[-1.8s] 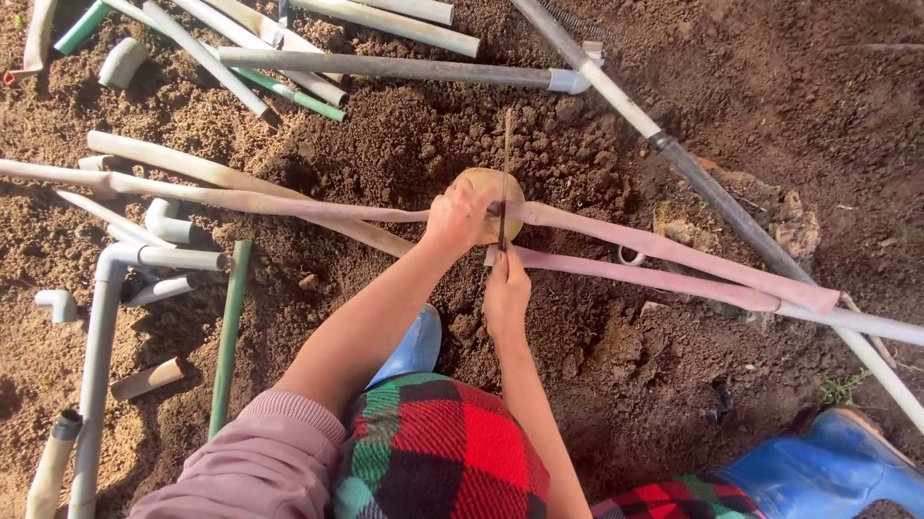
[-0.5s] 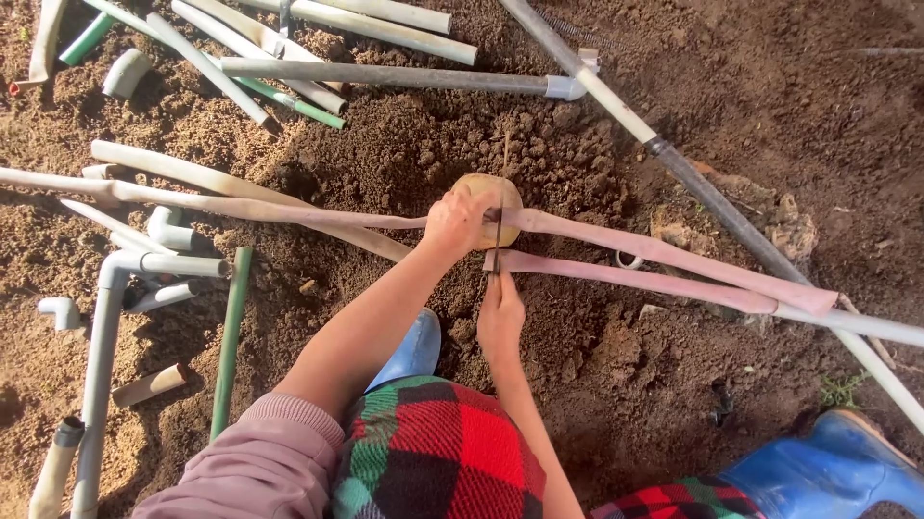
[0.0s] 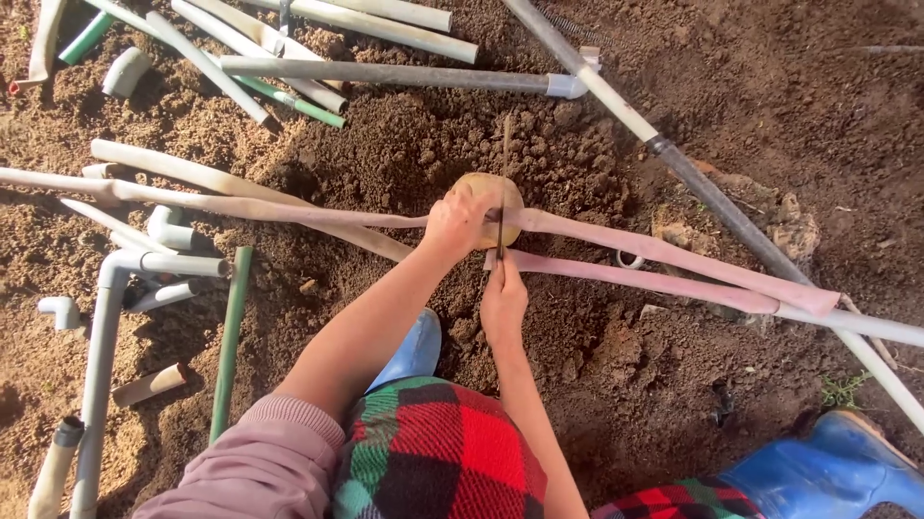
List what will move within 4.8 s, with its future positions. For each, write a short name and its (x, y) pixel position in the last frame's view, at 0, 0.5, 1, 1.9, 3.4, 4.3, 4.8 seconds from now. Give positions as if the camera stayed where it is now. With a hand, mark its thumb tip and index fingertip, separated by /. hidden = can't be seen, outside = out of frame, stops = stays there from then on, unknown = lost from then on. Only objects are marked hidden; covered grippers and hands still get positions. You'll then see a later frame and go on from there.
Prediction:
hacksaw blade with black handle: (501, 216) (502, 214) (501, 226) (495, 256) (509, 252) (494, 254) (498, 226)
left hand: (476, 213)/(486, 210) (477, 216)/(488, 208) (473, 213)/(485, 209) (483, 214)/(489, 206) (490, 228)/(487, 206) (483, 218)/(485, 209) (477, 215)/(485, 208)
right hand: (499, 266)/(500, 248) (500, 262)/(501, 246) (504, 274)/(486, 274) (488, 316)/(497, 299) (507, 317)/(510, 296) (488, 316)/(494, 296) (492, 277)/(504, 261)

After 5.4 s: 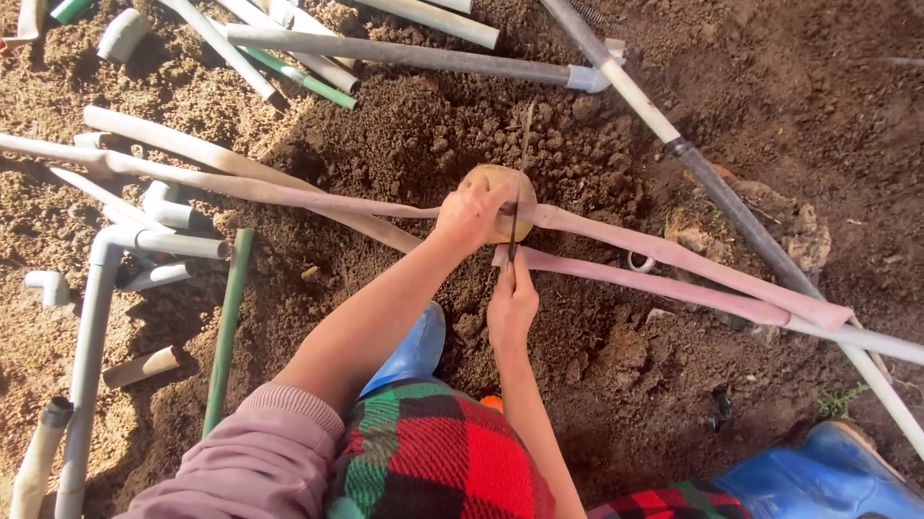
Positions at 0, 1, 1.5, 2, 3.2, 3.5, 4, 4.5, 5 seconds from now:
hacksaw blade with black handle: (515, 212) (518, 207) (514, 224) (510, 250) (512, 237) (519, 210) (518, 203) (519, 202) (518, 209)
left hand: (499, 220)/(500, 199) (488, 204)/(507, 200) (489, 206)/(506, 196) (491, 205)/(499, 203) (495, 234)/(506, 202) (498, 225)/(506, 202) (508, 244)/(510, 198) (499, 221)/(504, 201) (498, 215)/(501, 202)
right hand: (508, 268)/(517, 249) (511, 262)/(515, 238) (499, 280)/(511, 261) (503, 307)/(515, 291) (500, 302)/(512, 282) (509, 267)/(514, 242) (514, 259)/(519, 239) (515, 247)/(519, 233) (518, 246)/(520, 237)

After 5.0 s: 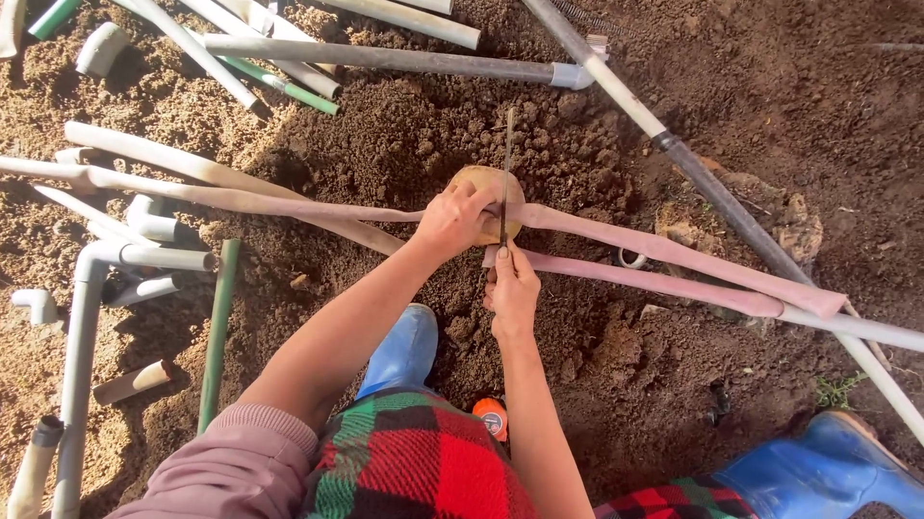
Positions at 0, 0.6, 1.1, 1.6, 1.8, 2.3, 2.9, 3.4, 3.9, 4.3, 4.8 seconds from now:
hacksaw blade with black handle: (504, 211) (500, 220) (501, 233) (502, 244) (504, 213) (504, 219) (504, 212) (502, 232) (502, 247) (503, 215) (503, 208)
left hand: (485, 216)/(488, 203) (481, 211)/(483, 208) (477, 203)/(482, 210) (481, 211)/(483, 212) (483, 205)/(488, 209) (493, 230)/(483, 211) (482, 209)/(487, 213) (491, 235)/(481, 213) (479, 207)/(480, 212) (473, 208)/(480, 215) (480, 212)/(487, 206)
right hand: (505, 248)/(507, 239) (495, 274)/(495, 265) (498, 284)/(498, 270) (500, 297)/(501, 284) (498, 246)/(507, 238) (498, 260)/(505, 249) (496, 247)/(505, 235) (496, 276)/(502, 261) (496, 302)/(501, 283) (495, 263)/(502, 246) (495, 251)/(500, 233)

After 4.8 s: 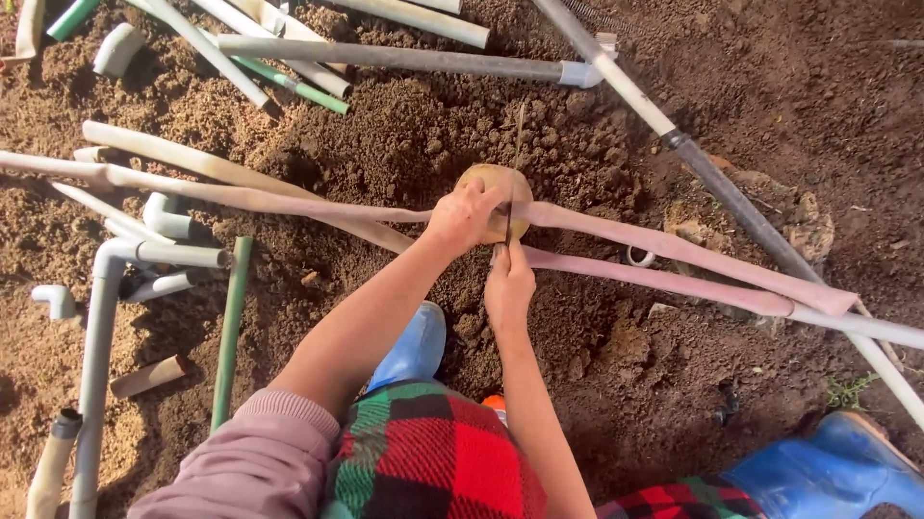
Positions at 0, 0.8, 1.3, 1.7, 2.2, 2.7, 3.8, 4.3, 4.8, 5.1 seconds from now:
hacksaw blade with black handle: (511, 206) (510, 220) (507, 246) (513, 207) (509, 230) (510, 210) (511, 207) (550, 272) (631, 381) (721, 471)
long flattened pink pipe: (422, 216) (420, 219) (421, 213) (423, 216) (422, 217) (421, 211) (422, 212) (418, 213) (425, 226) (391, 367)
left hand: (488, 211)/(494, 205) (496, 237)/(489, 207) (493, 218)/(488, 205) (485, 207)/(498, 209) (500, 235)/(501, 201) (494, 214)/(491, 194) (497, 228)/(493, 201) (492, 208)/(487, 200) (509, 238)/(512, 218) (686, 443)/(745, 409)
right hand: (503, 249)/(508, 231) (499, 266)/(505, 246) (501, 300)/(512, 282) (507, 253)/(511, 234) (501, 282)/(512, 264) (511, 255)/(507, 238) (511, 251)/(494, 245) (549, 324)/(537, 317) (627, 462)/(595, 414) outside/(656, 511)

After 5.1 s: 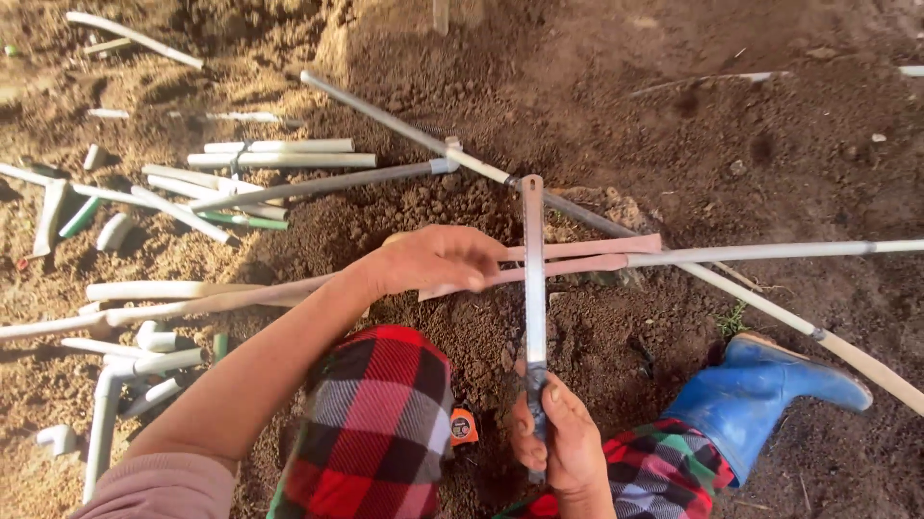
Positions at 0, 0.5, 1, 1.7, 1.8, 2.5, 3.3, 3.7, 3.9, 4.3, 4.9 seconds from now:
hacksaw blade with black handle: (536, 320) (556, 371) (532, 384) (514, 389) (515, 389) (480, 339) (428, 311) (427, 312) (428, 309) stops
long flattened pink pipe: (329, 281) (329, 281) (329, 281) (329, 281) (329, 281) (339, 275) (351, 269) (353, 276) stops
left hand: (479, 285)/(509, 263) (553, 374)/(583, 344) (542, 324)/(554, 305) (518, 298)/(533, 303) (518, 299)/(540, 303) (421, 265)/(407, 260) (414, 270)/(408, 252) (416, 277)/(411, 257) (417, 276)/(414, 260) (417, 277)/(415, 261) (408, 273)/(414, 261)
right hand: (547, 390)/(517, 367) (564, 448)/(527, 415) (546, 448)/(512, 416) (527, 449)/(498, 413) (527, 451)/(498, 413) (489, 392)/(485, 368) (435, 349)/(436, 338) (432, 345)/(435, 337) (430, 341)/(435, 335) (424, 328)/(428, 322) (424, 339)/(431, 333)

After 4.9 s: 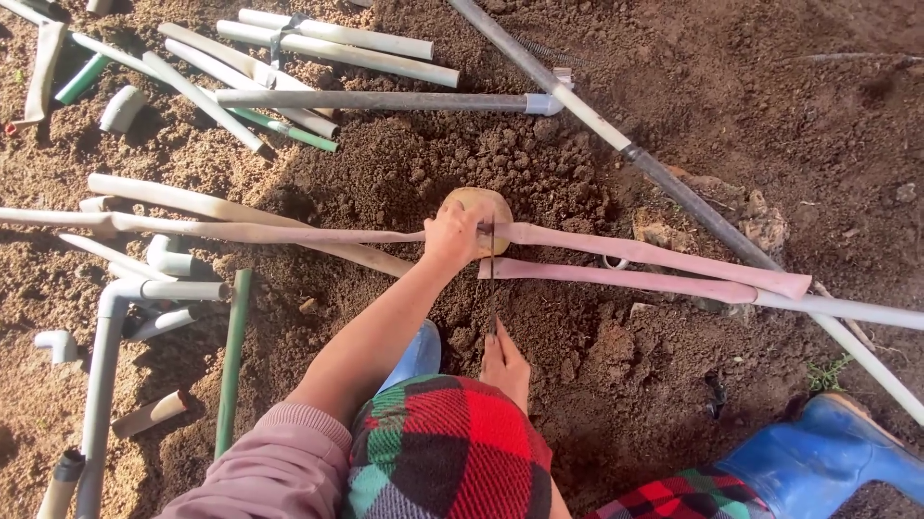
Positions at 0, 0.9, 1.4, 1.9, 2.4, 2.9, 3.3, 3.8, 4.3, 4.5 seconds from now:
hacksaw blade with black handle: (494, 293) (493, 285) (492, 276) (490, 280) (493, 259) (494, 243) (494, 246) (492, 256) (491, 271) (494, 226)
left hand: (471, 235)/(481, 221) (484, 247)/(483, 217) (479, 241)/(481, 218) (483, 250)/(481, 216) (469, 234)/(479, 218) (468, 228)/(481, 220) (480, 247)/(476, 224) stops
right hand: (488, 339)/(493, 327) (488, 328)/(495, 313) (487, 317)/(493, 303) (483, 324)/(493, 307) (489, 305)/(497, 290) (489, 288)/(499, 272) (487, 285)/(494, 269) (487, 303)/(493, 288) (485, 318)/(495, 300) (490, 265)/(494, 250)

